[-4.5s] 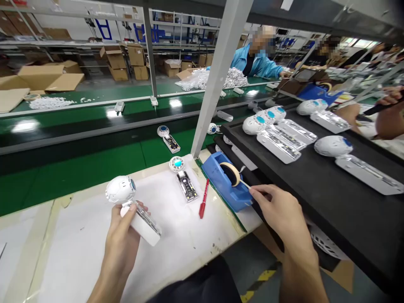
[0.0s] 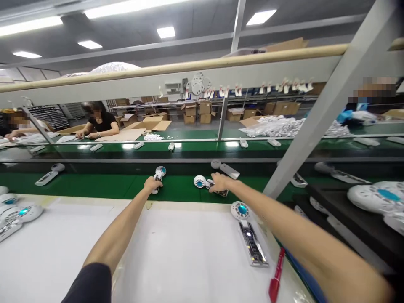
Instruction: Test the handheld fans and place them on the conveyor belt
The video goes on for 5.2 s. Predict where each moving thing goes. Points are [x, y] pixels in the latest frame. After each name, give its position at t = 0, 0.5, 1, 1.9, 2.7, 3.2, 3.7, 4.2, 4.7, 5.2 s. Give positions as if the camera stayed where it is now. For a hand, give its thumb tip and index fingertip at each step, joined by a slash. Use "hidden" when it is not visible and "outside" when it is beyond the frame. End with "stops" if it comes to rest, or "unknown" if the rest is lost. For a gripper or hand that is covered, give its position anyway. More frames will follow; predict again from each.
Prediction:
white handheld fan: [158, 178] [174, 161] [194, 158] [186, 150] [179, 142] [133, 177] [158, 176] [180, 173] [172, 177] [172, 177]
white handheld fan: [215, 183] [200, 159] [218, 149] [212, 153] [207, 153] [200, 164] [196, 172] [193, 177] [183, 176] [183, 176]
white handheld fan: [225, 169] [225, 169] [225, 169] [225, 169] [225, 169] [225, 169] [225, 169] [225, 169] [153, 168] [165, 167]
white handheld fan: [298, 179] [298, 179] [298, 179] [298, 179] [298, 179] [298, 179] [298, 179] [298, 179] [207, 173] [218, 166]
left hand: [164, 175]/[163, 175] [181, 169]/[176, 158] [200, 178]/[191, 160] [200, 179]/[189, 159] [198, 176]/[186, 159] [156, 168]/[150, 171] [176, 181]/[168, 175] [186, 174]/[184, 172] [162, 167]/[157, 166] unknown

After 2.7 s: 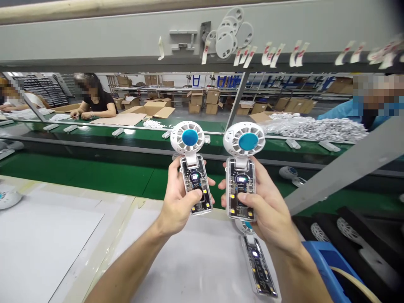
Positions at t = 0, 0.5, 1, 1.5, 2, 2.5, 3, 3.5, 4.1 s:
white handheld fan: hidden hidden hidden [179, 179] [168, 185] stops
white handheld fan: [242, 171] [216, 179] [204, 183] [197, 185] [184, 182] stops
white handheld fan: [232, 166] [232, 166] [232, 166] [232, 166] [151, 157] [162, 158] [181, 160] [195, 168] [198, 164]
white handheld fan: [322, 186] [322, 186] [322, 186] [322, 186] [210, 170] [225, 165] [236, 162] [234, 168] [233, 166]
left hand: [205, 189]/[190, 160] [139, 180]/[129, 183] [173, 191]/[163, 180] [187, 172]/[184, 169] [160, 159]/[154, 157] unknown

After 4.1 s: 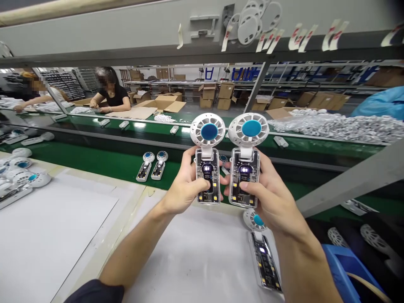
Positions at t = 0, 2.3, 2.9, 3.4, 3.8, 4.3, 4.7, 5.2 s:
white handheld fan: [208, 158] [203, 175] [126, 168] stops
white handheld fan: [246, 160] [270, 171] [232, 191] stops
white handheld fan: [301, 183] [301, 183] [301, 183] [249, 167] [191, 150] [207, 158] [208, 159] [206, 156]
white handheld fan: [357, 206] [357, 206] [357, 206] [266, 192] hidden [284, 164] [267, 160] [263, 158]
left hand: [214, 183]/[204, 149] [214, 167]/[209, 171] [191, 162]/[185, 157] unknown
right hand: [238, 179]/[243, 147] [243, 157]/[245, 158] [242, 173]/[248, 170] [241, 178]/[244, 181] [237, 165]/[231, 157] [246, 181]/[254, 150] [246, 179]/[256, 145] [247, 182]/[257, 143]

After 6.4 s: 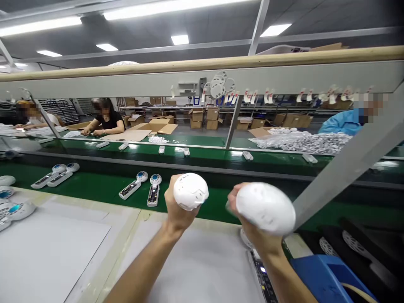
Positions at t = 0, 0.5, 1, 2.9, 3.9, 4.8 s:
white handheld fan: [259, 271] [259, 271] [259, 271] hidden [344, 263] hidden
white handheld fan: [189, 192] [186, 189] [184, 187] [116, 188] stops
white handheld fan: [262, 208] [242, 195] [234, 189] [190, 193] [136, 190] [136, 190]

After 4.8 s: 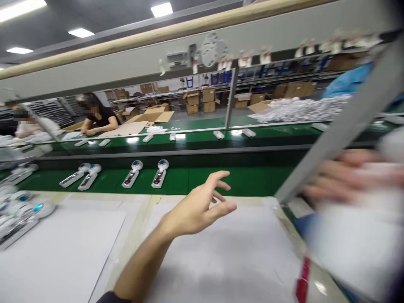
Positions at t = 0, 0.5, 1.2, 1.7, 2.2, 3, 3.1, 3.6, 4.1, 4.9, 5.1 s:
white handheld fan: hidden hidden [195, 179] [194, 180] [197, 171] [194, 170] [193, 172] [170, 233] stops
white handheld fan: hidden hidden [303, 178] [303, 178] [303, 178] [303, 178] [303, 178] [303, 178] [303, 178] [269, 184] [274, 198]
left hand: [239, 208]/[231, 175] [211, 186]/[214, 179] [199, 164]/[191, 158] [199, 166]/[188, 156] [200, 170]/[186, 159] [187, 164]/[187, 160] [190, 169]/[191, 166] [202, 185]/[206, 183] [204, 186]/[206, 182] [210, 188]/[214, 188] [234, 196]/[228, 178]

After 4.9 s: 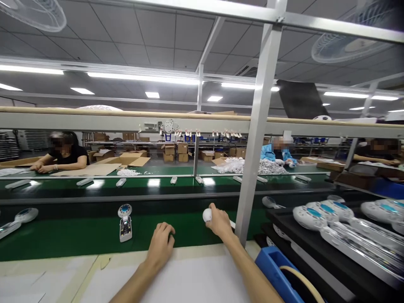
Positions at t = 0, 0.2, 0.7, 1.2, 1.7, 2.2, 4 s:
white handheld fan: [216, 219] [203, 217] [217, 259] [156, 233] [73, 202] [61, 186] [55, 197]
left hand: [172, 234]/[176, 235] [191, 238]/[187, 219] [209, 257]/[200, 218] [177, 227]/[174, 203] [129, 200]/[131, 187] [119, 196]/[119, 181] [128, 195]/[127, 182]
right hand: [208, 222]/[208, 209] [196, 207]/[197, 197] [205, 195]/[198, 200] [205, 193]/[200, 196] [211, 196]/[215, 192] [223, 199]/[227, 195] unknown

